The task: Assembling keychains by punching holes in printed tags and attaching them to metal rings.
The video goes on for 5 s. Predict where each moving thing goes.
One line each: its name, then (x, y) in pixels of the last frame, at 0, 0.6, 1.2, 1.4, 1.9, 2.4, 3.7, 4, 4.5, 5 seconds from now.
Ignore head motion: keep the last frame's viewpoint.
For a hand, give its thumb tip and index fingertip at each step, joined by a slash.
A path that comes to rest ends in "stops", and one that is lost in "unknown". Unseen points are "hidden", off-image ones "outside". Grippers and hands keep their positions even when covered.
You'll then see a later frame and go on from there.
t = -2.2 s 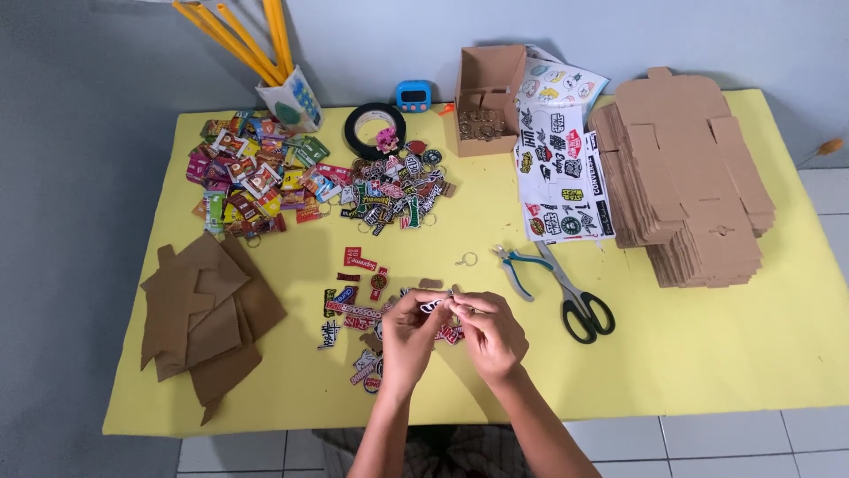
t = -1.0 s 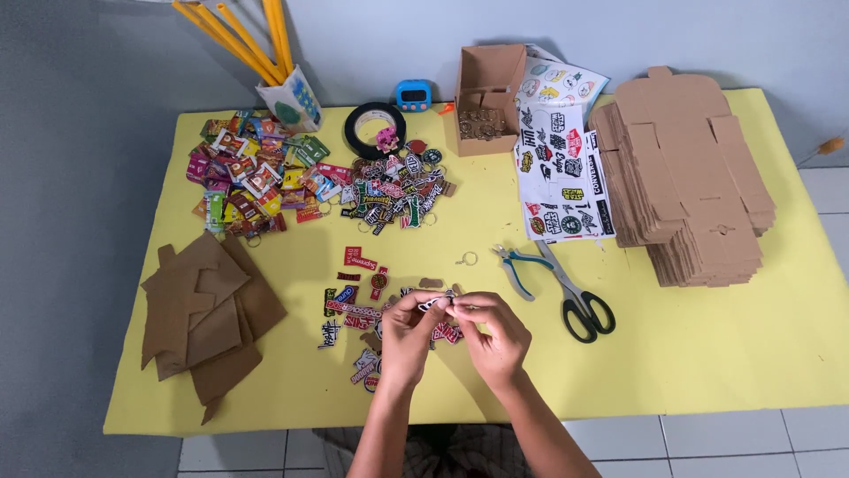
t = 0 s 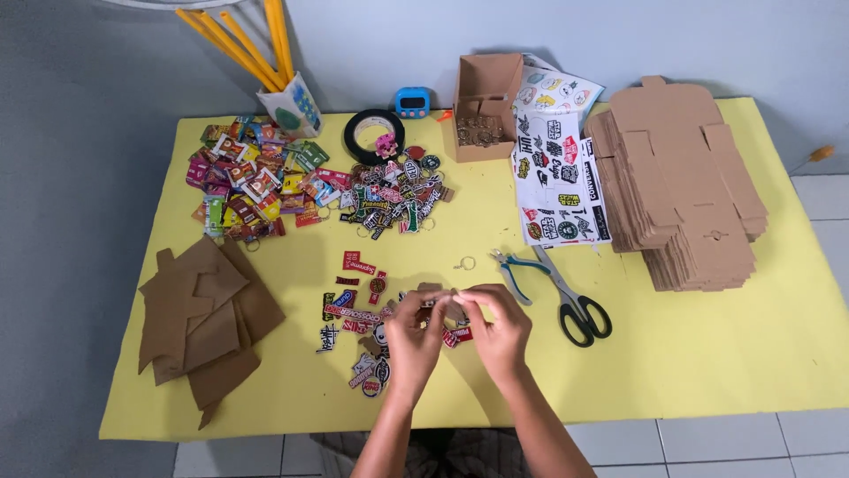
black-and-white printed logo tag: (434, 301) (428, 298) (428, 299) (427, 298) (423, 297) (421, 299) (426, 302) (417, 293) (412, 296) (390, 289)
left hand: (443, 300)/(448, 291) (440, 297)/(447, 291) (442, 298)/(447, 291) (438, 297)/(444, 291) (431, 295)/(438, 288) (429, 298)/(435, 289) (439, 301)/(443, 296) (425, 293)/(431, 289) (419, 295)/(425, 292) (397, 289)/(399, 283)
right hand: (463, 296)/(459, 294) (456, 301)/(454, 298) (453, 297)/(455, 296) (448, 298)/(450, 296) (440, 304)/(440, 296) (443, 308)/(440, 302) (455, 299)/(451, 295) (462, 306)/(460, 304) (492, 287)/(492, 280) (472, 274)/(467, 266)

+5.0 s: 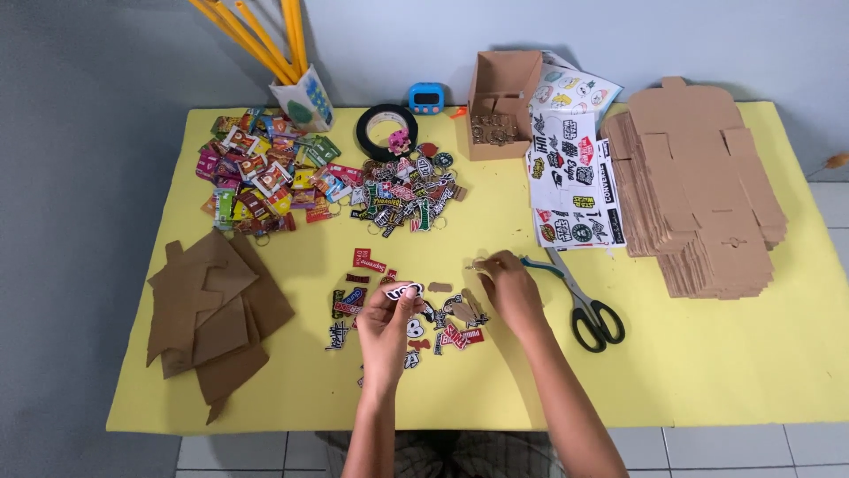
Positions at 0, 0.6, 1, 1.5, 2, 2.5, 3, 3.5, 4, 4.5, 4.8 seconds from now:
black-and-white printed logo tag: (403, 291) (394, 292) (417, 296) (430, 311) (433, 315) (434, 314) (421, 309) (422, 311) (423, 315) (423, 315) (424, 307)
metal key ring with short chain: (472, 264) (465, 272) (459, 277) (455, 298) (456, 303) (453, 307) (440, 306) (446, 312) stops
blue-handled pliers: (531, 264) (531, 264) (531, 264) (531, 264) (531, 264) (531, 264) (504, 275) (485, 308) stops
left hand: (410, 292)/(413, 285) (399, 292)/(401, 286) (428, 295)/(430, 291) (450, 306)/(437, 308) (454, 310)/(440, 310) (454, 304)/(442, 305) (443, 303)/(429, 305) (445, 308)/(427, 311) (447, 316)/(429, 314) (445, 316)/(431, 314) (442, 305)/(443, 302)
right hand: (484, 276)/(479, 268) (470, 270)/(471, 270) (462, 282)/(463, 280) (460, 305)/(469, 297) (465, 307)/(474, 298) (487, 295)/(503, 267) (503, 297)/(512, 266) (482, 324)/(482, 284) (484, 327)/(482, 287) (485, 324)/(482, 292) (488, 326)/(487, 295)

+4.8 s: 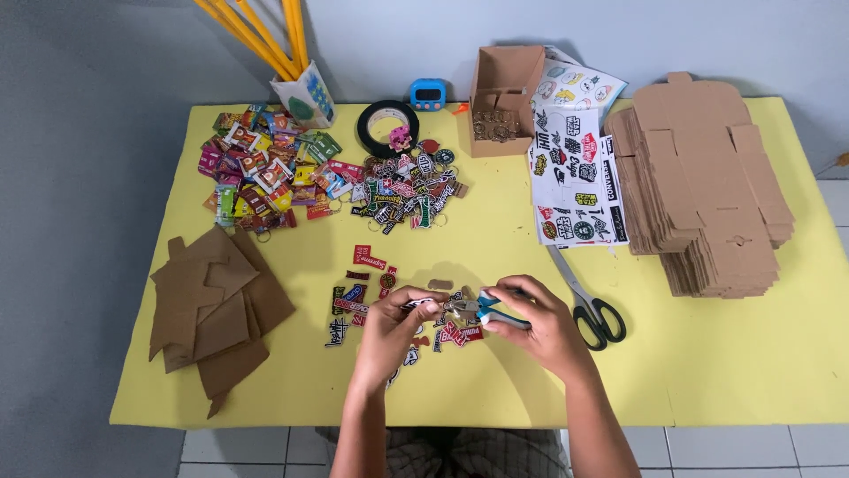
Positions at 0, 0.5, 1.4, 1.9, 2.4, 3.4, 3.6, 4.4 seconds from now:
left hand: (440, 302)/(441, 299) (437, 309)/(432, 300) (443, 308)/(440, 299) (445, 305)/(448, 304) (447, 299)/(446, 295) (449, 312)/(441, 303) (451, 310)/(446, 306) (455, 316)/(445, 297)
right hand: (485, 323)/(485, 292) (488, 323)/(481, 296) (495, 323)/(485, 314) (495, 318)/(489, 324) (472, 320)/(483, 295) (477, 332)/(488, 304) (475, 332)/(482, 295) (483, 325)/(491, 293)

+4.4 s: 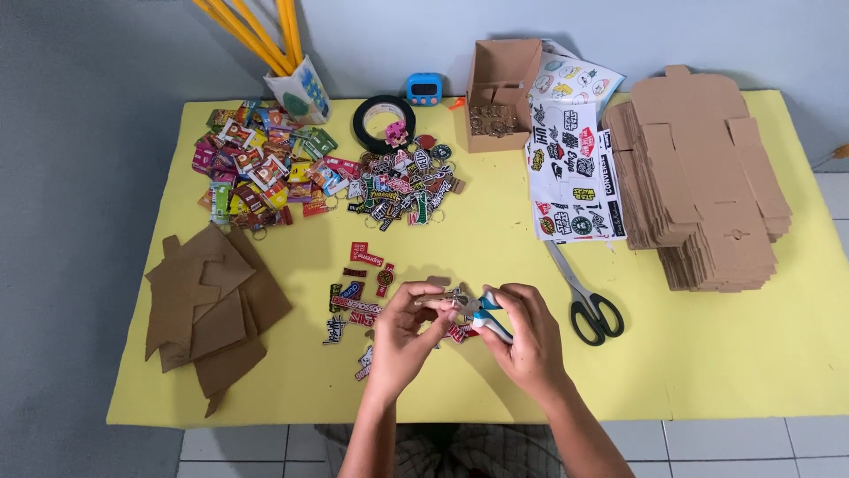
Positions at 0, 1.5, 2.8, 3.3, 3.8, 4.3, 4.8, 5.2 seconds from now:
black-and-white printed logo tag: (434, 303) (433, 314) (422, 320) (414, 324) (417, 316) stops
metal key ring with short chain: (456, 309) (458, 313) (445, 314) (442, 318) (441, 311) (438, 311) stops
blue-handled pliers: (484, 312) (485, 320) (473, 322) (471, 329) (469, 320) (466, 322) stops
left hand: (452, 314)/(442, 295) (452, 312)/(454, 307) (425, 304)/(436, 308) (419, 310)/(429, 319) (430, 305)/(432, 306) (428, 307)/(431, 306) stops
right hand: (480, 322)/(488, 290) (477, 332)/(488, 298) (468, 340)/(473, 296) (458, 354)/(477, 318) (460, 337)/(476, 315) (455, 339)/(469, 315) (455, 342)/(466, 320) (450, 341)/(464, 310)

